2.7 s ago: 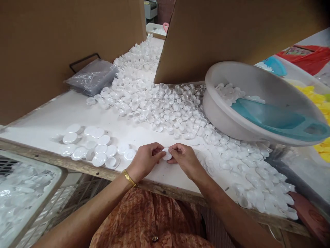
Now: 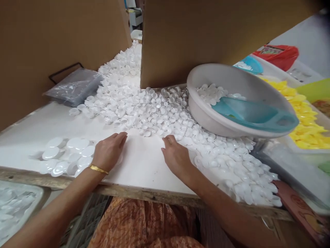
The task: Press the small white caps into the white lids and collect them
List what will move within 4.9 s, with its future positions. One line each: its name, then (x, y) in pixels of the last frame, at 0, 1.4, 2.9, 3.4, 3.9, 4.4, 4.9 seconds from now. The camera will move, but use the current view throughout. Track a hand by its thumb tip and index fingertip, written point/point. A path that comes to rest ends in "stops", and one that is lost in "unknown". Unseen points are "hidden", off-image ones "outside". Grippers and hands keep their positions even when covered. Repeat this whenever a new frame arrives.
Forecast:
white round lid: hidden (154, 160) (114, 170) stops
left hand: (127, 138)/(127, 135) (155, 158)/(153, 161) (174, 144)/(174, 137) (156, 157)/(157, 158) (158, 156)/(160, 154) (158, 158)/(159, 156) (157, 159)/(161, 154)
right hand: (163, 150)/(162, 142) (160, 157)/(160, 158) (189, 145)/(191, 142) (191, 143)/(188, 143) (164, 163)/(161, 161) (165, 167)/(158, 161) (162, 167)/(158, 162)

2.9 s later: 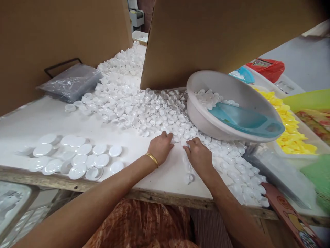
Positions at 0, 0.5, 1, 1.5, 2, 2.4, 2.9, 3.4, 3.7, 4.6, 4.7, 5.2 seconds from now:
white round lid: hidden hidden (155, 156) (155, 157) (155, 158) (155, 157) (146, 158) (125, 158) stops
left hand: (172, 145)/(171, 138) (153, 158)/(154, 158) (155, 156)/(157, 154) (156, 158)/(157, 156) (154, 160)/(158, 154) (157, 156)/(160, 152) (145, 158)/(149, 152) (159, 157)/(162, 146) (155, 159)/(157, 156) (150, 158)/(153, 156) stops
right hand: (186, 146)/(188, 144) (188, 145)/(186, 144) (161, 163)/(158, 161) (162, 167)/(155, 161) (160, 167)/(155, 162) (161, 170)/(154, 163) (152, 180)/(147, 165) (169, 148)/(168, 150) (175, 151)/(174, 144) (158, 166)/(154, 163) (159, 167)/(153, 163) (159, 169)/(152, 164)

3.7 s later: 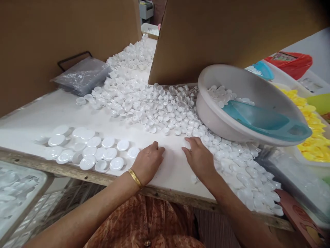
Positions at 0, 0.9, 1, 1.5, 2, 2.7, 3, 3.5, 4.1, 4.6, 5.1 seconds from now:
white round lid: hidden (160, 155) (160, 155) (159, 156) (159, 157) (141, 152) (132, 150) hidden hidden hidden hidden
large handful of white lids: (77, 145) (77, 145) (77, 145) (77, 145) (77, 145) (77, 145) (77, 145) (87, 155) (92, 151) (87, 137) outside
left hand: (161, 156)/(164, 153) (157, 155)/(160, 153) (157, 155)/(159, 152) (156, 154)/(158, 151) (159, 152)/(157, 162) (144, 142)/(145, 144) (53, 125)/(63, 119) (78, 142)/(84, 134) (92, 138)/(94, 134) (89, 126)/(93, 123) outside
right hand: (182, 148)/(182, 142) (164, 163)/(161, 160) (165, 164)/(160, 160) (165, 166)/(158, 160) (167, 167)/(159, 160) (147, 159)/(143, 143) (138, 162)/(133, 143) (113, 177)/(114, 144) (99, 153)/(98, 137) (93, 131)/(95, 125) outside

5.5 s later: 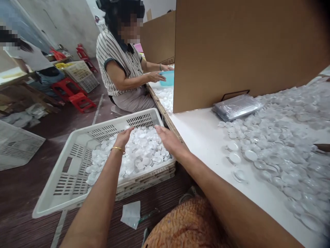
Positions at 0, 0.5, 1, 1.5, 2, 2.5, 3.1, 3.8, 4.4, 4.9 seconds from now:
small handful of white lids: (239, 216) (239, 216) (240, 211) (238, 196) (250, 170) (244, 167) (230, 167) hidden hidden hidden
left hand: (132, 128)/(134, 129) (211, 150)/(213, 145) (249, 170)/(248, 160) (237, 209)/(248, 182) (262, 177)/(259, 160) (261, 171)/(252, 153) (247, 171)/(235, 151) unknown
right hand: (155, 126)/(152, 126) (287, 153)/(277, 151) (236, 218)/(256, 188) (242, 208)/(246, 183) (257, 177)/(262, 161) (251, 169)/(250, 155) (241, 175)/(234, 155) (179, 159)/(174, 147) outside/(323, 234) outside

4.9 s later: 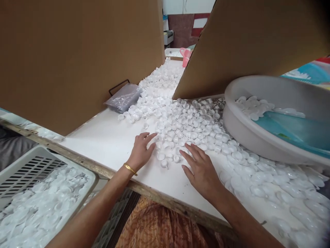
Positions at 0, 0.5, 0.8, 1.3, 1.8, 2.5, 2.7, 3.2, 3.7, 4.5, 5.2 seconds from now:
left hand: (156, 143)/(158, 135) (159, 158)/(162, 152) (154, 155)/(161, 151) (165, 165)/(166, 169) (159, 160)/(158, 164) (161, 153)/(160, 150) (167, 152)/(164, 147) (171, 148)/(172, 149) (173, 156)/(173, 156) (172, 147)/(172, 143) (182, 148)/(181, 147)
right hand: (185, 164)/(179, 152) (179, 162)/(176, 154) (176, 161)/(173, 157) (178, 156)/(176, 161) (184, 156)/(180, 156) (192, 167)/(190, 162) (196, 167)/(194, 160) (200, 170)/(199, 163) (185, 155)/(182, 150) (192, 153)/(192, 151) (202, 147)/(199, 143)

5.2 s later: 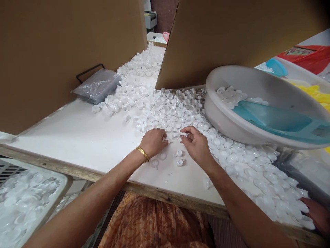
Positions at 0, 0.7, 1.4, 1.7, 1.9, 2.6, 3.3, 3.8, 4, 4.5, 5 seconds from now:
white round lid: hidden hidden hidden hidden (191, 153) (145, 138) (134, 143) (136, 145) (136, 145) stops
left hand: (165, 140)/(164, 139) (176, 137)/(174, 136) (179, 147)/(177, 149) (179, 155)/(177, 158) (160, 141)/(163, 137) (144, 138)/(145, 134) (133, 141)/(132, 141) (136, 143)/(136, 144) (136, 143)/(135, 144) (137, 145)/(137, 146) (135, 144)/(136, 142)
right hand: (184, 137)/(181, 133) (196, 153)/(193, 149) (206, 161)/(208, 159) (210, 156)/(213, 156) (193, 150)/(192, 146) (153, 139)/(149, 131) (133, 146)/(138, 142) (138, 145)/(141, 143) (138, 146)/(142, 145) (139, 147)/(143, 146) (141, 151)/(138, 149)

